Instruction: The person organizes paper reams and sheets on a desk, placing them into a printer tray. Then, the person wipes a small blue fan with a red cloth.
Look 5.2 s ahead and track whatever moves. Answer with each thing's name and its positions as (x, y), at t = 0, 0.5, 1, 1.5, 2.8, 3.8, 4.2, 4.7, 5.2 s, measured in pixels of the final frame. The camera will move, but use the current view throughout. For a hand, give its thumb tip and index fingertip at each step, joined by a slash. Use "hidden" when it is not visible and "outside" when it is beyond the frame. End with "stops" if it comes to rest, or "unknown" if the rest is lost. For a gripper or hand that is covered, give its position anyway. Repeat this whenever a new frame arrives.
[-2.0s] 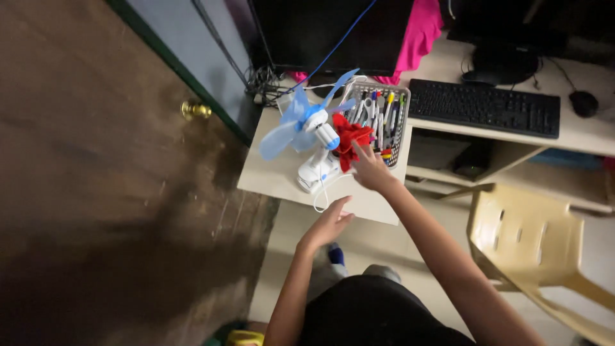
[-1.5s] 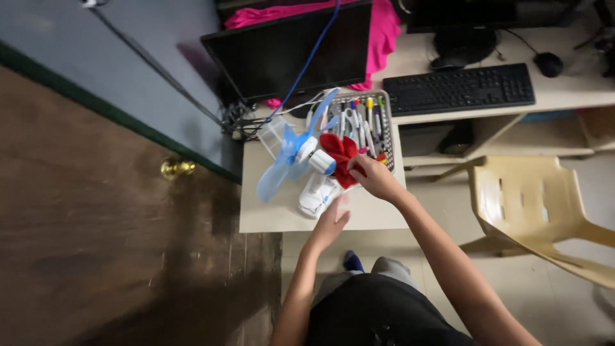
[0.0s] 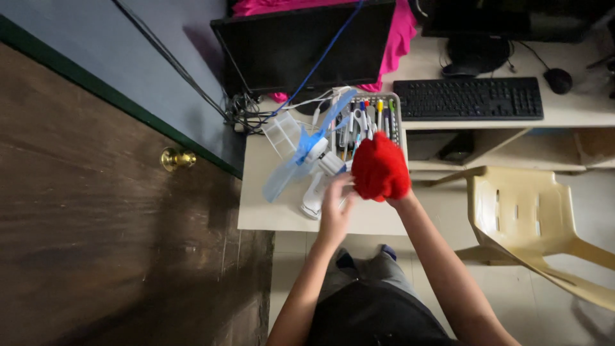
red cloth: (381, 168) (333, 167) (333, 167) (332, 166) (330, 201) (330, 197) (334, 198) (336, 183) (335, 191)
small blue and white fan: (313, 149) (315, 150) (315, 152) (316, 153) (305, 185) (303, 182) (308, 181) (308, 168) (310, 164)
left hand: (354, 193)/(352, 178) (314, 178)/(312, 170) (317, 175)/(319, 164) (325, 176)/(324, 172) (320, 201)/(310, 185) (301, 183)/(304, 179) (300, 186)/(315, 184) (305, 172)/(313, 178) (315, 173)/(308, 175)
right hand: (378, 160)/(363, 149) (331, 165)/(335, 154) (331, 173)/(335, 162) (331, 174)/(338, 161) (319, 187)/(316, 174) (325, 183)/(324, 173) (326, 181)/(323, 177) (325, 172)/(326, 164) (331, 169)/(322, 167)

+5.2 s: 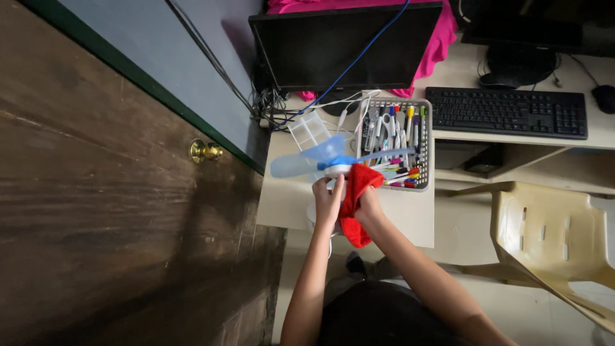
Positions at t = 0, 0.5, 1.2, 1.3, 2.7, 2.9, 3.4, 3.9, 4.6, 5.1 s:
red cloth: (357, 197) (350, 187) (356, 190) (358, 187) (348, 185) (352, 188) (354, 188) (354, 191) (455, 121) (356, 172)
small blue and white fan: (336, 168) (328, 173) (326, 173) (330, 167) (323, 170) (328, 173) (324, 186) (314, 181) (308, 191) (334, 185)
left hand: (339, 177)/(332, 178) (313, 179)/(326, 171) (314, 176)/(332, 172) (322, 174)/(329, 173) (306, 174)/(324, 168) (314, 180)/(330, 182) (317, 192)/(313, 186) (321, 183)/(308, 184) (310, 199)/(304, 196) (338, 194)/(333, 190)
right hand: (355, 174)/(347, 172) (333, 181)/(336, 171) (341, 183)/(345, 163) (345, 181)/(344, 173) (337, 173)/(334, 170) (341, 181)/(331, 176) (337, 188)/(331, 178) (351, 196)/(347, 190) (375, 176)/(368, 161) (353, 190)/(338, 175)

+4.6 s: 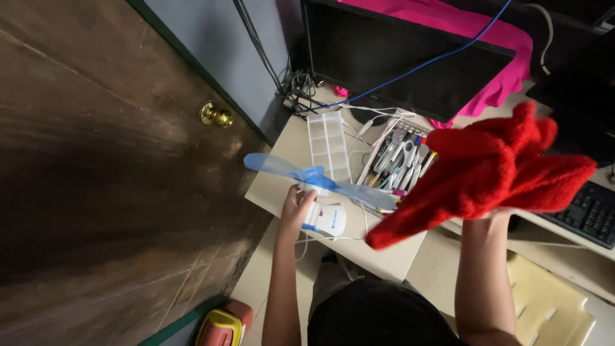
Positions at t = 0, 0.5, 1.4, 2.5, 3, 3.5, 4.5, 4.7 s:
red cloth: (490, 171) (369, 184) (354, 181) (355, 186) (353, 177) (354, 182) (352, 182) (351, 178)
small blue and white fan: (314, 184) (342, 187) (326, 186) (326, 183) (322, 179) (323, 179) (320, 179) (319, 173)
left hand: (313, 193)/(308, 187) (342, 199)/(339, 191) (338, 206)/(319, 172) (330, 201)/(322, 170) (331, 202)/(314, 162) (329, 207)/(318, 162) (317, 197)/(316, 161) (329, 199)/(317, 165)
right hand: (386, 194)/(384, 176) (359, 201)/(350, 180) (341, 184)/(332, 185) (338, 196)/(330, 174) (337, 177)/(332, 165) (326, 192)/(325, 172) (329, 198)/(327, 173) (324, 186)/(326, 156)

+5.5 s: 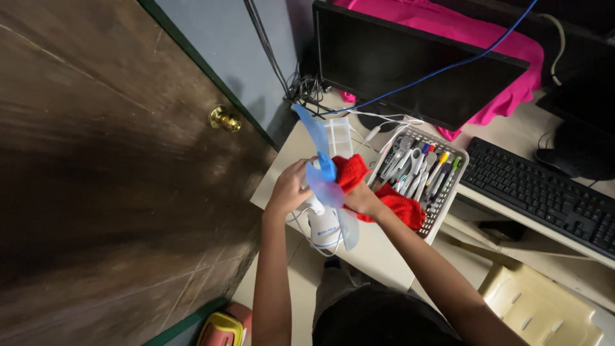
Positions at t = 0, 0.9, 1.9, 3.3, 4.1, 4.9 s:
red cloth: (359, 183) (335, 182) (354, 198) (365, 210) stops
small blue and white fan: (322, 175) (299, 194) (295, 183) (289, 172) (302, 178) (310, 185)
left hand: (317, 185)/(317, 157) (300, 209)/(289, 178) (299, 198)/(279, 170) (292, 188)/(275, 158) (306, 194)/(291, 163) (313, 200)/(302, 168)
right hand: (325, 186)/(328, 173) (307, 192)/(305, 194) (349, 212)/(343, 198) (337, 220)/(329, 199) (337, 214)/(327, 201) (325, 205)/(315, 194)

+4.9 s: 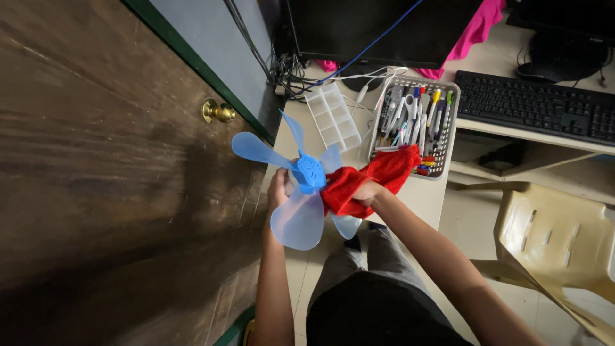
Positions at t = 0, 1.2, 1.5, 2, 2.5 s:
red cloth: (365, 183) (376, 185) (380, 184) (378, 185) (374, 189)
small blue and white fan: (307, 176) (292, 175) (296, 184) (319, 188) (312, 191)
left hand: (314, 191)/(295, 162) (304, 187)/(275, 167) (313, 195)/(278, 184) (327, 199)/(314, 189) (325, 205)/(293, 190)
right hand: (327, 192)/(314, 185) (353, 197)/(349, 198) (358, 187)/(353, 183) (346, 199)/(342, 197) (361, 193)/(355, 179)

